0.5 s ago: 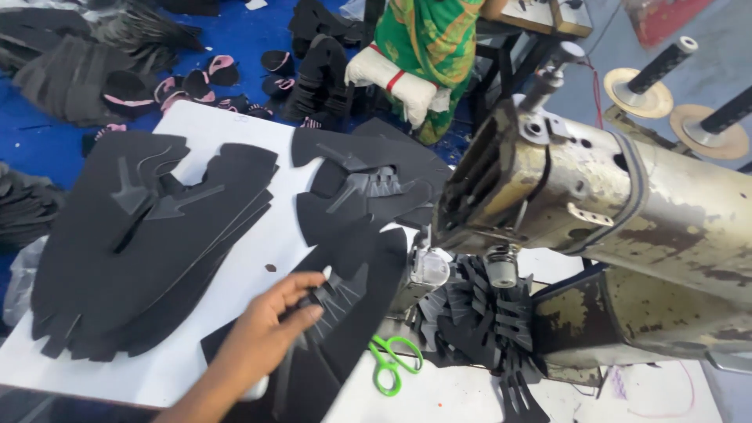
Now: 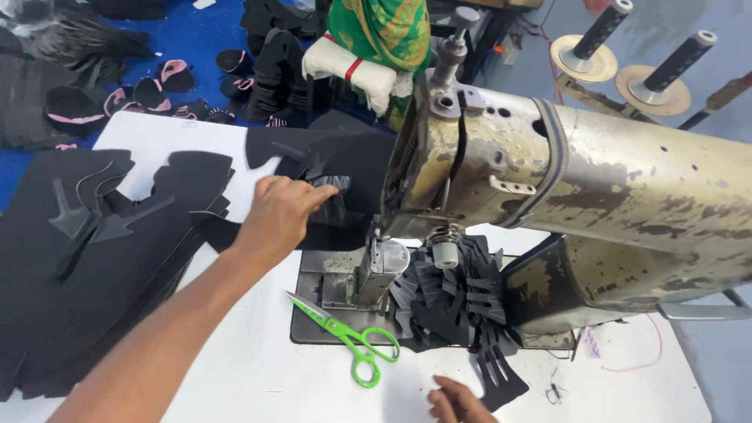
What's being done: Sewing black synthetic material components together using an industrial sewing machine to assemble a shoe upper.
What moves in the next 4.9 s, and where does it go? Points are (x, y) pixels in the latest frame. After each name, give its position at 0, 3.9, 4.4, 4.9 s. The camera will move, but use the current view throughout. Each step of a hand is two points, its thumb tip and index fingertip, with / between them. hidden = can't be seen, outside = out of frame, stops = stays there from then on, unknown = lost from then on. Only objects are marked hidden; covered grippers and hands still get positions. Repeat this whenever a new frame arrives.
black shoe upper with stitched gray overlays: (325, 204) (306, 223) stops
black shoe upper with arrow markings: (76, 249) (405, 328) (404, 315) (402, 322)
left hand: (308, 208)/(332, 191) (382, 335)/(393, 301) (378, 341)/(375, 309) (368, 357)/(354, 313)

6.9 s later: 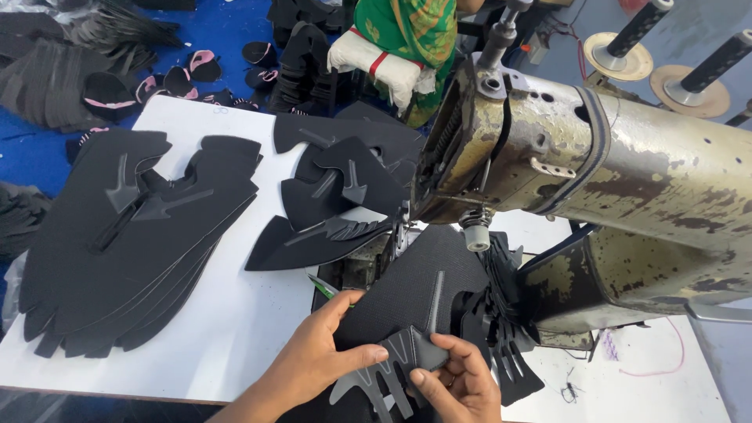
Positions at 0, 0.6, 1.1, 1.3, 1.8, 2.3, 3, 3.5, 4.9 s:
black shoe upper with arrow markings: (405, 315) (407, 318) (414, 320) (417, 319) (418, 322) (411, 314) (411, 317) (413, 319) (383, 289)
gray pronged overlay piece: (389, 364) (390, 367) (398, 371) (400, 370) (400, 372) (392, 368) (383, 372) (377, 374) (357, 323)
left hand: (384, 352)/(381, 305) (387, 358)/(369, 298) (386, 368)/(393, 328) (394, 368)/(404, 327) (395, 364)/(399, 325) (389, 358)/(393, 338) (391, 356)/(394, 328) (391, 356)/(387, 334) (377, 287)/(374, 281)
right hand: (422, 371)/(435, 339) (423, 374)/(437, 341) (424, 370)/(450, 345) (425, 369)/(451, 348) (423, 370)/(450, 347) (450, 365)/(448, 345) (418, 377)/(434, 353) (413, 376)/(413, 360) (388, 343)/(392, 327)

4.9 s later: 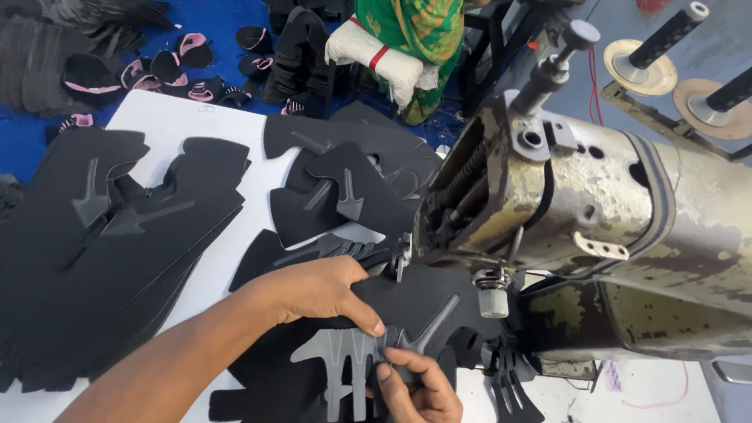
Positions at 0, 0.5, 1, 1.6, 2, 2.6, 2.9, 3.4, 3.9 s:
black shoe upper with arrow markings: (382, 320) (353, 326) (356, 334) (363, 346) (371, 351) (363, 357) stops
gray pronged overlay piece: (353, 358) (356, 321) (365, 294) (369, 293) (381, 287) stops
left hand: (377, 329)/(373, 315) (380, 297)/(383, 289) (383, 270)/(390, 264) (387, 263)/(371, 234) (387, 307)/(392, 231) (388, 297)/(384, 250) (388, 305)/(386, 248) (384, 302)/(384, 247) (401, 297)/(385, 251)
right hand: (385, 374)/(390, 356) (389, 334)/(395, 313) (400, 301)/(416, 284) (407, 294)/(422, 274) (420, 307)/(412, 289) (411, 303)/(414, 281) (415, 306)/(416, 287) (410, 320)/(407, 295) (411, 312)/(407, 298)

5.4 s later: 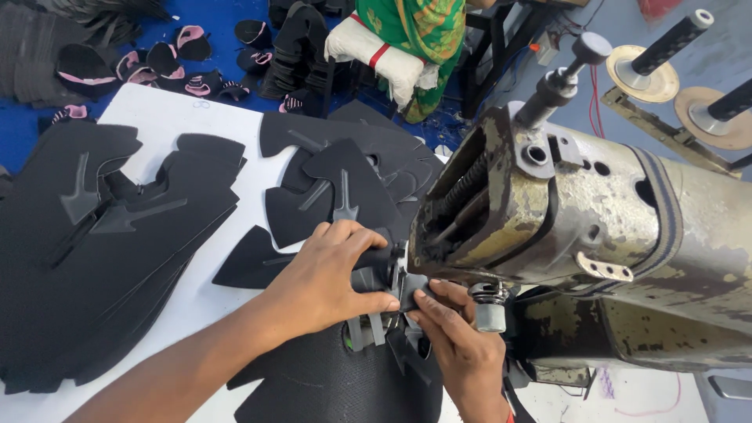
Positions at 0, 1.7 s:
black shoe upper with arrow markings: (355, 358) (424, 338)
gray pronged overlay piece: (376, 291) (393, 316)
left hand: (395, 310)/(380, 248) (386, 287)/(384, 264)

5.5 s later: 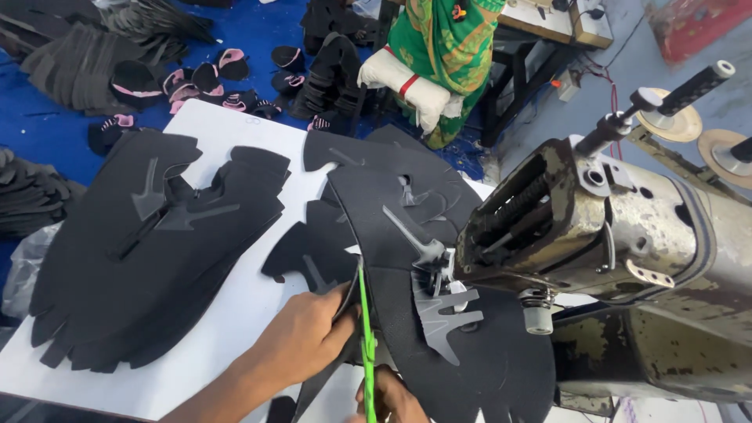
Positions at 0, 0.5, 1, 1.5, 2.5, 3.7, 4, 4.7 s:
black shoe upper with stitched gray overlays: (317, 268) (317, 166) (396, 182) stops
black shoe upper with arrow markings: (435, 300) (435, 300) (437, 318) (440, 335) (433, 318) (424, 315) stops
gray pronged overlay piece: (437, 308) (437, 308) (446, 307) (454, 306) (438, 288) (435, 310) (425, 306) (421, 293)
green-handled scissors: (369, 347) (386, 367) (407, 393) stops
left hand: (352, 311)/(357, 286) (318, 165)/(302, 157) (396, 251)/(378, 247) (431, 305)/(406, 272) (424, 270)/(430, 240) (435, 265)/(446, 237) (411, 268)/(388, 213) (418, 316)/(421, 249)

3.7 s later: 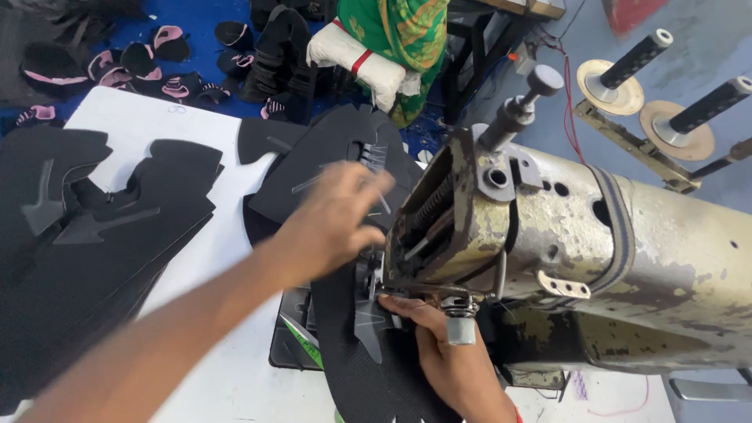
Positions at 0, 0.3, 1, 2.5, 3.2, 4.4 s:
black shoe upper with arrow markings: (358, 317) (354, 317) (352, 318) (333, 332) stops
gray pronged overlay piece: (370, 311) (362, 307) (355, 295) (346, 296) (349, 290) (349, 303)
left hand: (372, 263)/(382, 233) (346, 267)/(324, 209) (350, 320)/(355, 247) (343, 309)/(352, 259) (348, 304)/(349, 265) (353, 289)/(335, 302)
right hand: (419, 326)/(391, 304) (424, 342)/(386, 305) (388, 330)/(387, 306) (374, 319)/(376, 303) (385, 331)/(373, 301) (375, 322)/(370, 305)

